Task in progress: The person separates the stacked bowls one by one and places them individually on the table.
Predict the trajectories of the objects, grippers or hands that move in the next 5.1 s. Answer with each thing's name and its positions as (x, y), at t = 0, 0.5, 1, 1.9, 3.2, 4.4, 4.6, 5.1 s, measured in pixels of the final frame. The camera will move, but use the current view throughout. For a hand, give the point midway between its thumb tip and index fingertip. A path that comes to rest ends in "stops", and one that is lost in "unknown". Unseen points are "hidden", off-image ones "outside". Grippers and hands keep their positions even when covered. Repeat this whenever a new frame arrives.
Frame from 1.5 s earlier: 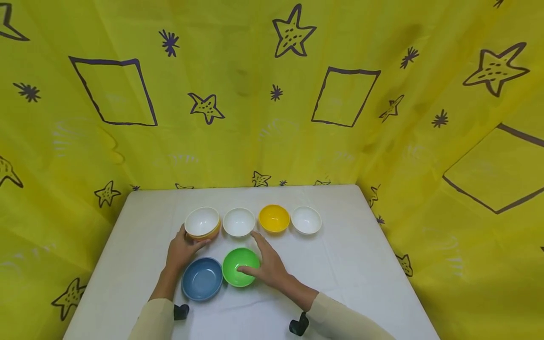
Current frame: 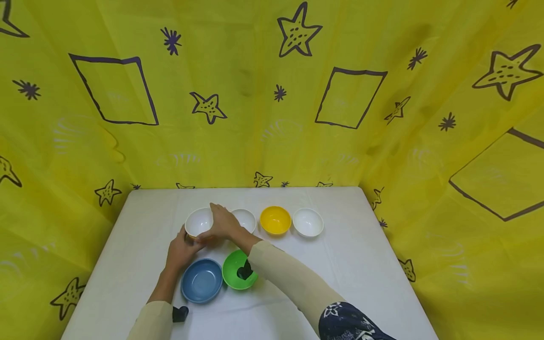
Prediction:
white bowl: (201, 223) (201, 222) (201, 223) (202, 218) (256, 229) (279, 255) stops
right hand: (207, 220) (207, 226) (206, 227) (207, 223) (259, 232) (285, 259) (286, 259) (290, 252)

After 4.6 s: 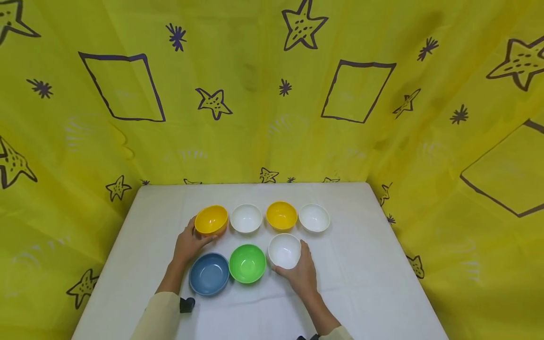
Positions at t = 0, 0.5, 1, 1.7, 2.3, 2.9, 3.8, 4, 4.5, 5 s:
yellow bowl: (211, 220) (211, 220) (211, 220) (211, 220) (210, 220) (210, 220) (212, 208) (224, 205) (269, 219) (303, 237)
right hand: (291, 254) (295, 248) (277, 228) (232, 206) (216, 214) (215, 223) (219, 209) (229, 206) (272, 221) (306, 238)

